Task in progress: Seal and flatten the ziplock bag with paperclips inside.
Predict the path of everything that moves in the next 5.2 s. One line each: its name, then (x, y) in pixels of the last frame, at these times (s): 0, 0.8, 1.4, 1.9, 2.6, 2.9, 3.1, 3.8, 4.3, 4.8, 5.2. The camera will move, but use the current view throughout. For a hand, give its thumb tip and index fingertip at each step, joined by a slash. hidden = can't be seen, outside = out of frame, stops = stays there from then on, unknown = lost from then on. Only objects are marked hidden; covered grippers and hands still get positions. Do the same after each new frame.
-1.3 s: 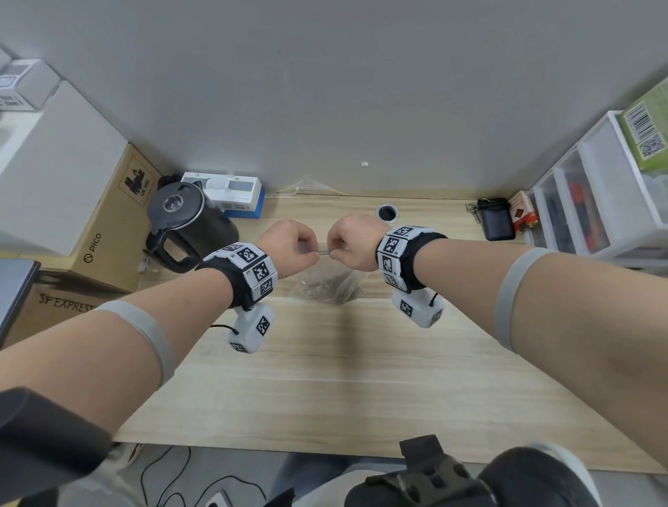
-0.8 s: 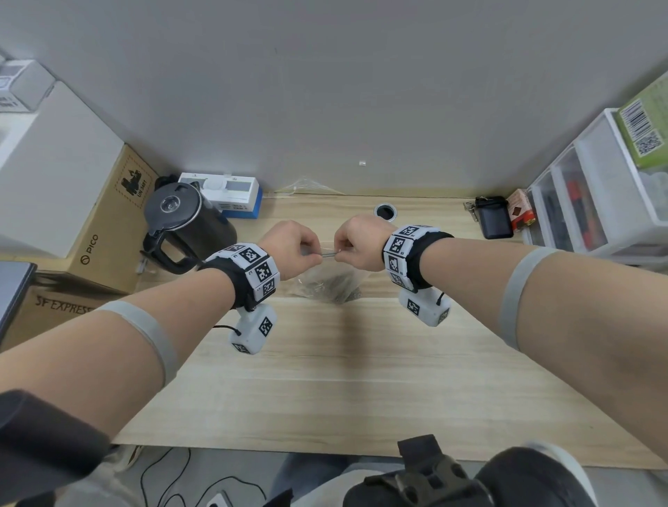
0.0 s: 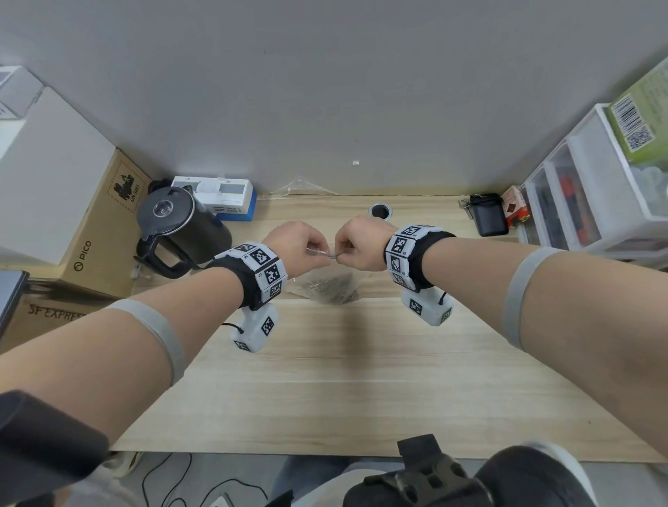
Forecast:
clear ziplock bag of paperclips: (328, 280) (329, 276) (329, 273) (319, 260) (333, 237) (336, 236) (338, 242) (354, 260) (360, 268) (360, 272) (362, 258)
left hand: (330, 260)/(326, 259) (321, 256)/(318, 258) (317, 253)/(311, 255) (302, 267)/(281, 245) (302, 238)/(290, 220) (314, 238)/(312, 224) (323, 262)/(311, 215) (334, 269)/(330, 254) (341, 274)/(342, 249) (336, 275)/(341, 259) (344, 261)/(338, 247)
right hand: (342, 257)/(343, 261) (357, 253)/(359, 254) (358, 266)/(362, 256) (344, 279)/(348, 257) (361, 236)/(364, 223) (361, 235)/(357, 213) (356, 258)/(366, 218) (370, 268)/(373, 253) (381, 284)/(381, 255) (382, 284)/(390, 267) (378, 272)/(392, 263)

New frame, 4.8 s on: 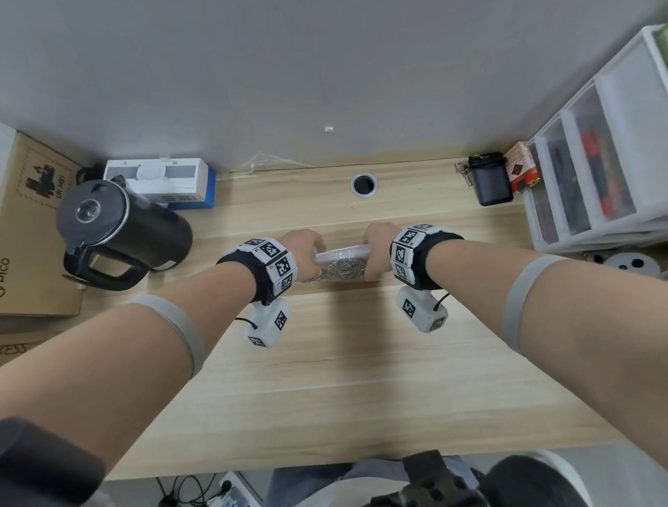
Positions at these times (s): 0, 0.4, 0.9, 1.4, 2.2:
clear ziplock bag of paperclips: (343, 263) (345, 246) (345, 223) stops
left hand: (316, 269)/(321, 249) (324, 252)/(316, 235) (334, 213)/(317, 217) (334, 228)/(318, 188) (348, 242)/(328, 205)
right hand: (370, 276)/(378, 257) (365, 262)/(380, 250) (360, 217)/(378, 206) (362, 211)/(364, 179) (349, 233)/(353, 199)

